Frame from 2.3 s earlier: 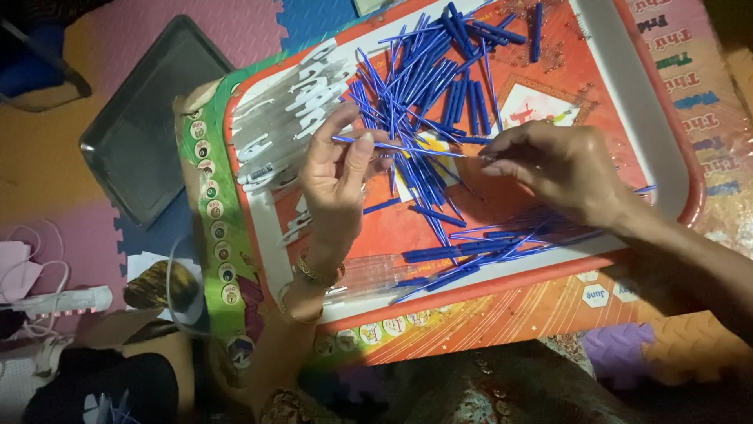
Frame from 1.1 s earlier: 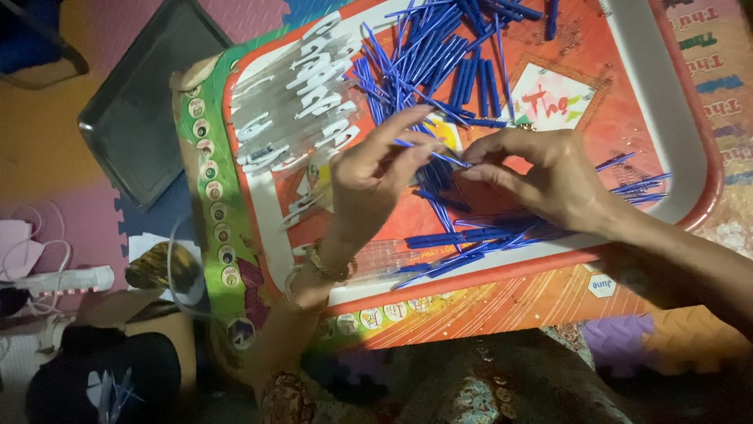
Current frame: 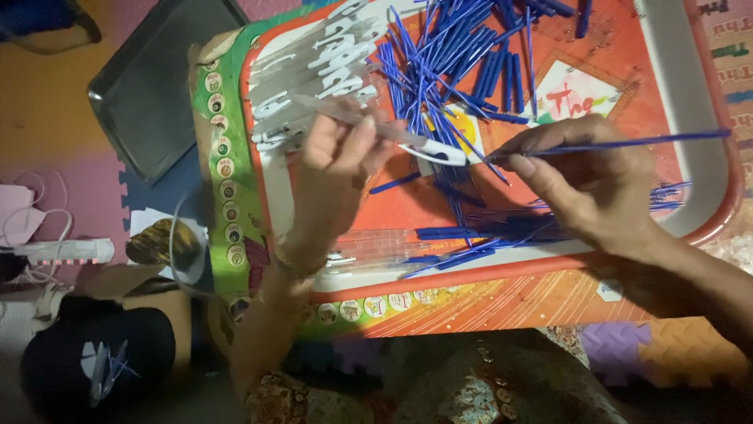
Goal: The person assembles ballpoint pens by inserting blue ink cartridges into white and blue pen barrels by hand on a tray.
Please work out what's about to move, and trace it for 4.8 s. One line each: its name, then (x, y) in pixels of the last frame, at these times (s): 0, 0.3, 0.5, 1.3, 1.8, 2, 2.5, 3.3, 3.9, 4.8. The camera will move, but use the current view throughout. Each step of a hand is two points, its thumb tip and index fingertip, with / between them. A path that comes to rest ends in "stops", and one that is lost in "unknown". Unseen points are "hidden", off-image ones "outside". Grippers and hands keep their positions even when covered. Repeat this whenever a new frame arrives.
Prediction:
thin blue ink refill: (609, 145) (632, 152) (601, 161) (536, 133) hidden hidden hidden hidden hidden hidden
clear pen barrel with white clip: (382, 130) (431, 143) (443, 151) (465, 168) (444, 141) (443, 136) (434, 158) (449, 159) (452, 167) (458, 169)
dark blue pen plunger tube: (473, 102) (473, 102) (473, 102) (478, 107) (481, 110) (490, 106) (492, 151) (539, 107) (524, 133) (514, 142)
left hand: (376, 131)/(370, 114) (405, 136)/(405, 130) (419, 138)/(432, 138) (484, 182)/(475, 149) (453, 156)/(454, 133) (450, 158)/(449, 120) (467, 170)/(464, 156) (465, 170)/(476, 129) (476, 181)/(485, 141) (477, 184)/(480, 150)
right hand: (518, 166)/(532, 146) (527, 170)/(544, 149) (509, 173)/(515, 151) (488, 179)/(487, 135) (480, 120)/(513, 139) (501, 115)/(501, 113) (516, 152)/(513, 142) (537, 114)/(548, 89) (528, 129)/(521, 110) (498, 158)/(497, 145)

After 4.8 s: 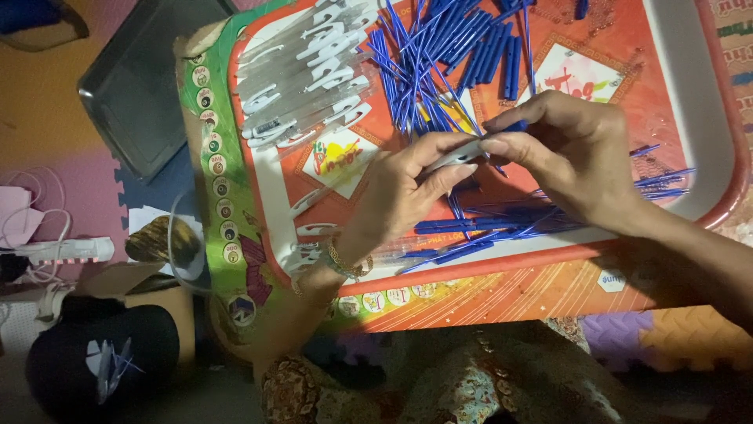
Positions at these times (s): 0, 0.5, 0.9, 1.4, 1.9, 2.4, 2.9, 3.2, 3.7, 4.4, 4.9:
clear pen barrel with white clip: (449, 159) (440, 149) (454, 155) (459, 150) (459, 142) (459, 138) (461, 149) (469, 155) (478, 150) (468, 155) (467, 164)
dark blue pen plunger tube: (506, 130) (475, 138) (492, 137) (494, 132) (497, 120) (497, 118) (499, 127) (508, 136) (518, 128) (546, 119) (543, 129)
left hand: (469, 174)/(472, 139) (459, 162)/(464, 134) (474, 168)/(476, 134) (474, 163)/(486, 126) (472, 154)/(480, 126) (469, 155)/(479, 128) (477, 158)/(485, 132) (478, 168)/(489, 137) (479, 163)/(490, 130) (474, 176)/(489, 132) (480, 177)/(507, 137)
right hand: (490, 147)/(489, 133) (484, 153)/(476, 126) (498, 136)/(503, 133) (501, 141)/(493, 125) (506, 143)/(496, 104) (498, 148)/(496, 103) (507, 135)/(504, 118) (512, 136)/(515, 125) (531, 122)/(529, 117) (561, 108)/(554, 111) (566, 104)/(577, 97)

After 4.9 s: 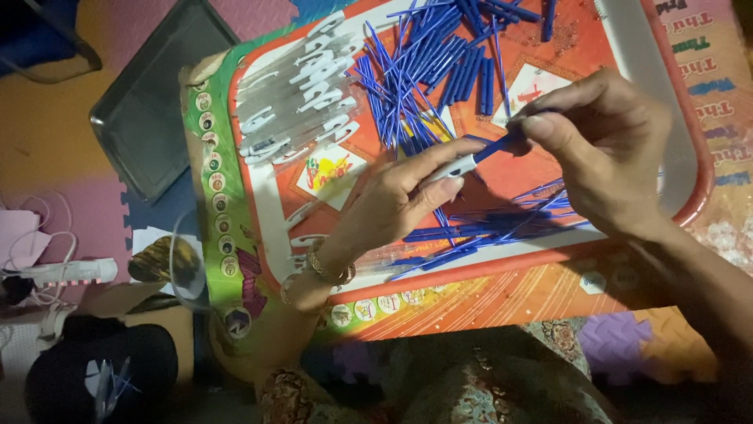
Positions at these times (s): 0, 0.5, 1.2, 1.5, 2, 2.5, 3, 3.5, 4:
clear pen barrel with white clip: (445, 173) (443, 165) (429, 158) (430, 158) (431, 166) (427, 163) (432, 169) (441, 172) (445, 176)
dark blue pen plunger tube: (508, 140) (524, 123) (560, 100) (550, 104) (506, 134) (497, 141) (499, 148) (495, 155) (481, 165)
left hand: (456, 184)/(479, 148) (447, 176)/(470, 145) (437, 166)/(456, 140) (439, 167)/(459, 130) (446, 171)/(466, 145) (445, 170)/(463, 142) (444, 174)/(468, 148) (458, 185)/(472, 152) (457, 187)/(473, 154)
right hand: (525, 118)/(536, 112) (571, 92)/(575, 90) (588, 88)/(598, 81) (585, 90)/(586, 86) (530, 126)/(535, 117) (518, 129)/(522, 119) (512, 148)/(508, 131) (502, 154)/(500, 148) (492, 161)/(489, 160)

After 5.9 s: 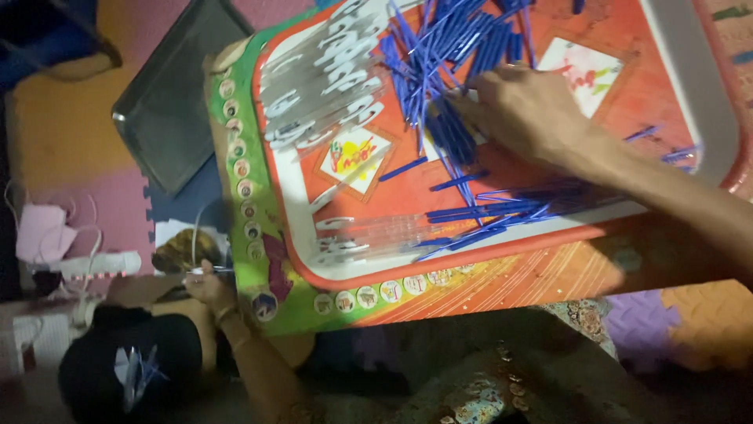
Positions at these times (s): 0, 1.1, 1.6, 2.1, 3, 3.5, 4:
thin blue ink refill: hidden outside outside outside (656, 22) (596, 41) (578, 99)
clear pen barrel with white clip: (348, 180) (348, 180) (348, 180) (348, 180) (348, 180) (357, 159) (379, 111)
left hand: (208, 254)/(190, 253) (568, 41)/(587, 17) (587, 45)/(602, 39) (601, 60)/(623, 35) (563, 79)/(569, 47) (365, 148)/(366, 159) (365, 104)/(370, 85)
right hand: (457, 100)/(487, 101) outside/(737, 1) outside (719, 2)/outside (624, 38)/(620, 35) (560, 59)/(563, 61) (531, 110)/(548, 103)

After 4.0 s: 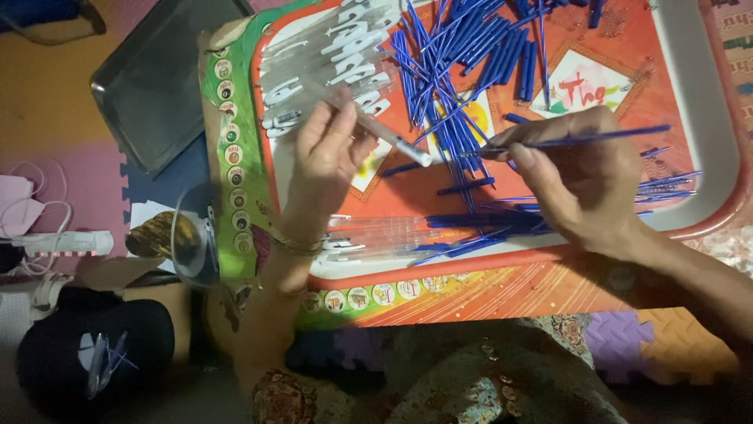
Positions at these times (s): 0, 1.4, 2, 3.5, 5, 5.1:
thin blue ink refill: (565, 141) (577, 97) (432, 138) hidden hidden hidden
clear pen barrel with white clip: (367, 122) (423, 134) (425, 151) (424, 173) (416, 166) (412, 160)
dark blue pen plunger tube: (524, 121) (524, 121) hidden (481, 127) (461, 142) (450, 138)
left hand: (352, 117)/(359, 97) (396, 147)/(396, 149) (425, 161)/(419, 147) (431, 180)/(441, 143) (429, 179)/(431, 148) (424, 173)/(426, 146)
right hand: (519, 146)/(535, 142) (476, 128)/(477, 106) (443, 162)/(425, 106) (468, 144)/(476, 118) (447, 163)/(456, 132) (452, 158)/(460, 105)

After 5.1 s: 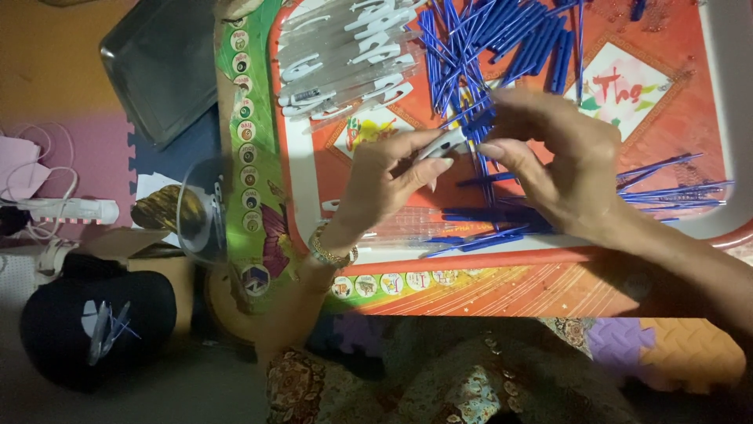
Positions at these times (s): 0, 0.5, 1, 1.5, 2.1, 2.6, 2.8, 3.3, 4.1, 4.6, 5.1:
clear pen barrel with white clip: (435, 150) (440, 157) (441, 150) (445, 157) (450, 158) (446, 165) (442, 166) (442, 162) (442, 163) (433, 147) (447, 163)
dark blue pen plunger tube: (478, 128) (476, 137) (477, 131) (476, 131) (509, 120) (507, 121) (498, 126) (494, 117) (482, 128) (459, 125) (474, 140)
left hand: (448, 164)/(452, 136) (455, 172)/(456, 140) (455, 167)/(457, 138) (445, 162)/(457, 175) (446, 165)/(466, 161) (443, 171)/(472, 135) (439, 170)/(468, 138) (440, 168)/(466, 132) (442, 165)/(463, 179) (430, 151)/(446, 176) (454, 181)/(465, 185)
right hand: (482, 150)/(497, 94) (476, 144)/(477, 132) (486, 137)/(479, 121) (487, 135)/(472, 117) (550, 81)/(548, 87) (548, 74)/(552, 79) (535, 92)/(538, 83) (504, 114)/(505, 89) (483, 140)/(494, 110) (482, 148)/(465, 116) (477, 141)/(474, 137)

